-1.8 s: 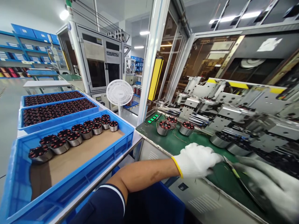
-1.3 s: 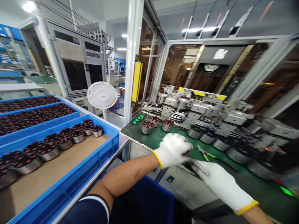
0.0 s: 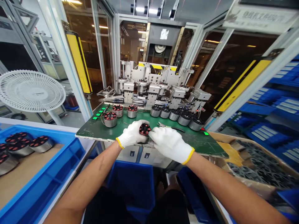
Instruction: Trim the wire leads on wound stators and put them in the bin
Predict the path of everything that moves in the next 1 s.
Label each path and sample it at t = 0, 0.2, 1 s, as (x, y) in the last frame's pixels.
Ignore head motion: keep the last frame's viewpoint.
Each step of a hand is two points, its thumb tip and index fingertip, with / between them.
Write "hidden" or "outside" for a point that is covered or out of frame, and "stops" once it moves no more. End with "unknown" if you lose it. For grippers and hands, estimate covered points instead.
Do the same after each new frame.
right hand: (152, 138)/(154, 137) (154, 129)/(151, 140) (147, 140)/(146, 148)

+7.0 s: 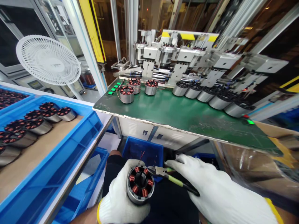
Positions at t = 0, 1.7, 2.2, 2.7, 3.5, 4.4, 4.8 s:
copper-wound stator: (140, 185) (13, 138) (48, 120) (54, 123) (52, 126) stops
copper-wound stator: (127, 94) (127, 94) (127, 94) (127, 94) (139, 103) (160, 109) (163, 110)
green-handled cutting pliers: (172, 177) hidden hidden (183, 105) (221, 110) stops
left hand: (139, 203)/(140, 165) (37, 144)/(24, 126) (62, 126)/(50, 114) (65, 126)/(56, 111) (145, 107)/(139, 103) (167, 114)/(162, 109) (171, 107)/(169, 96)

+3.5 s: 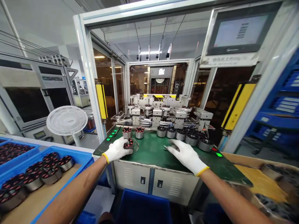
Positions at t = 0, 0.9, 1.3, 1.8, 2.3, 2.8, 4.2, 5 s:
copper-wound stator: (128, 146) (144, 149) (145, 150) (144, 149) (146, 149) (147, 151) (143, 151) (145, 153)
left hand: (132, 149)/(128, 146) (148, 154)/(145, 149) (150, 147)/(147, 139) (148, 147)/(151, 148) (150, 146)/(153, 145) (153, 147)/(155, 147) (143, 144)/(142, 143) (148, 153)/(147, 148)
right hand: (169, 146)/(169, 141) (157, 152)/(152, 149) (162, 146)/(161, 147) (155, 148)/(155, 148) (152, 144)/(153, 148) (163, 141)/(164, 145) (169, 137)/(169, 133) (157, 150)/(157, 148)

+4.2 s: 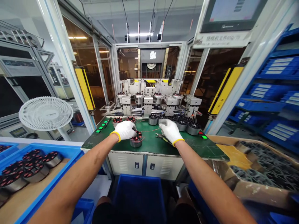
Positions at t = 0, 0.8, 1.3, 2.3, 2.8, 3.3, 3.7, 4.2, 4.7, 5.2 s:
left hand: (135, 134)/(135, 133) (140, 142)/(139, 137) (110, 122)/(109, 121) (136, 145)/(144, 135) (139, 147)/(145, 138) (143, 145)/(145, 137) (146, 141)/(143, 136) (143, 141)/(144, 133) (133, 156)/(140, 153) (134, 140)/(138, 138)
right hand: (161, 124)/(161, 121) (150, 138)/(149, 137) (150, 138)/(150, 137) (142, 149)/(135, 142) (146, 134)/(142, 137) (148, 145)/(147, 150) (137, 152)/(138, 153) (153, 144)/(151, 144) (152, 139)/(149, 138) (151, 144)/(149, 143)

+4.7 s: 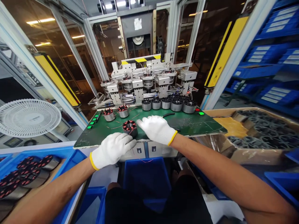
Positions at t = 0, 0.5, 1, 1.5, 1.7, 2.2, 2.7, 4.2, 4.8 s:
left hand: (126, 146)/(135, 142) (125, 130)/(129, 128) (136, 116)/(139, 111) (134, 136)/(138, 130) (133, 134)/(137, 130) (135, 129)/(137, 127) (137, 130)/(136, 127) (136, 133)/(133, 119) (136, 135)/(134, 120)
right hand: (145, 125)/(143, 124) (145, 130)/(144, 130) (141, 138)/(141, 136) (133, 144)/(135, 143) (140, 121)/(135, 117) (138, 146)/(138, 141) (142, 138)/(144, 139) (138, 129)/(140, 133) (132, 127)/(139, 129)

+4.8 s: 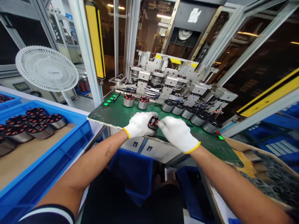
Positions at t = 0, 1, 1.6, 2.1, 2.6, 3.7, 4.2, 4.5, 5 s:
copper-wound stator: (153, 124) (154, 127) (155, 129) (154, 126) stops
left hand: (155, 132)/(157, 117) (151, 134)/(161, 121) (171, 125)/(155, 115) (145, 128)/(160, 119) (150, 129)/(162, 123) (155, 118)/(158, 114) (157, 131)/(160, 120) (158, 131)/(161, 121) (158, 130)/(161, 119)
right hand: (157, 124)/(161, 128) (153, 138)/(149, 143) (155, 174)/(153, 180) (185, 141)/(176, 135) (160, 133)/(157, 133) (160, 146)/(156, 140) (158, 137)/(155, 136) (162, 129)/(158, 130) (177, 125)/(172, 117)

